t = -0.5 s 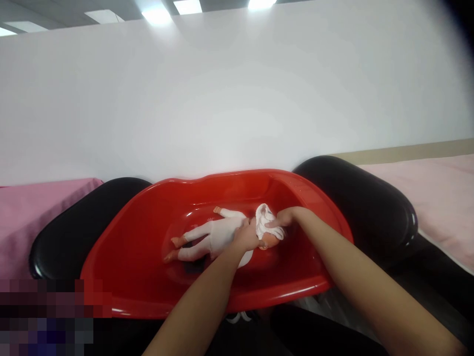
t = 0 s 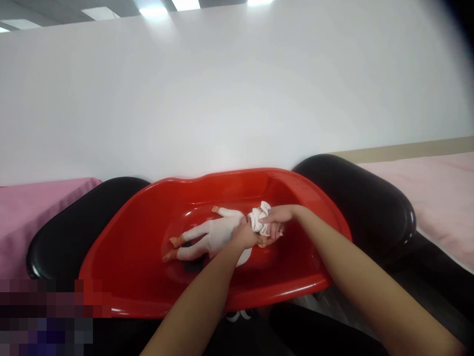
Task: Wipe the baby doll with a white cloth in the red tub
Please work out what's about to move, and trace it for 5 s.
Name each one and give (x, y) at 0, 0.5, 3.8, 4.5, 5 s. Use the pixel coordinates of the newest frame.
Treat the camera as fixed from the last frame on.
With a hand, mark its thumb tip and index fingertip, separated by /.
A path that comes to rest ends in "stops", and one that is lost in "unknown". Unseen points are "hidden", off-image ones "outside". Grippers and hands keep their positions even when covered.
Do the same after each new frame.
white cloth: (261, 221) (266, 214) (272, 220) (273, 241) (269, 239)
left hand: (268, 243)/(259, 220) (268, 245)/(259, 219) (266, 244)/(254, 216) (263, 246)/(255, 221) (260, 237)/(255, 221)
right hand: (258, 223)/(271, 237) (276, 221)/(277, 225) (259, 217)/(262, 220) (268, 237)/(276, 236) (256, 226)/(261, 230)

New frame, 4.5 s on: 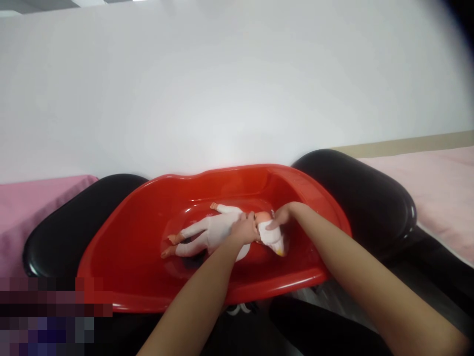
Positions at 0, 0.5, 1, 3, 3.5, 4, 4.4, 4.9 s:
white cloth: (273, 236) (269, 234) (273, 246) (274, 238) (277, 244) (280, 232) (273, 229) (277, 236)
left hand: (262, 242)/(255, 217) (260, 233)/(254, 217) (265, 241)/(254, 217) (263, 243)/(254, 218) unknown
right hand: (268, 233)/(276, 231) (255, 221)/(260, 226) (281, 238)/(283, 232) (267, 229)/(277, 231) (279, 235)/(282, 231) (271, 216)/(273, 220) (265, 217)/(269, 217) (274, 231)/(272, 226)

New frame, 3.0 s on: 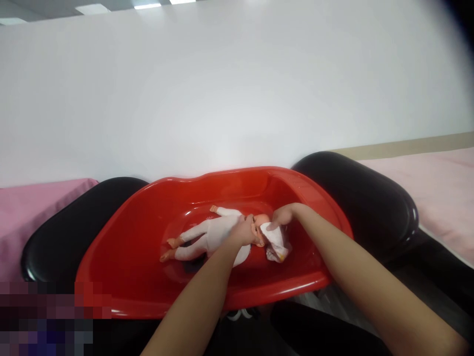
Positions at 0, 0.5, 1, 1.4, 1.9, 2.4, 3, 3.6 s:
white cloth: (275, 241) (278, 247) (281, 235) (274, 232) (278, 239) (282, 235) (270, 217) (267, 218)
right hand: (267, 232)/(278, 234) (280, 238)/(283, 234) (271, 219)/(274, 223) (265, 220)/(269, 220) (275, 234)/(273, 229) (274, 218)/(272, 217) (264, 211)/(256, 213) (260, 219)/(261, 220)

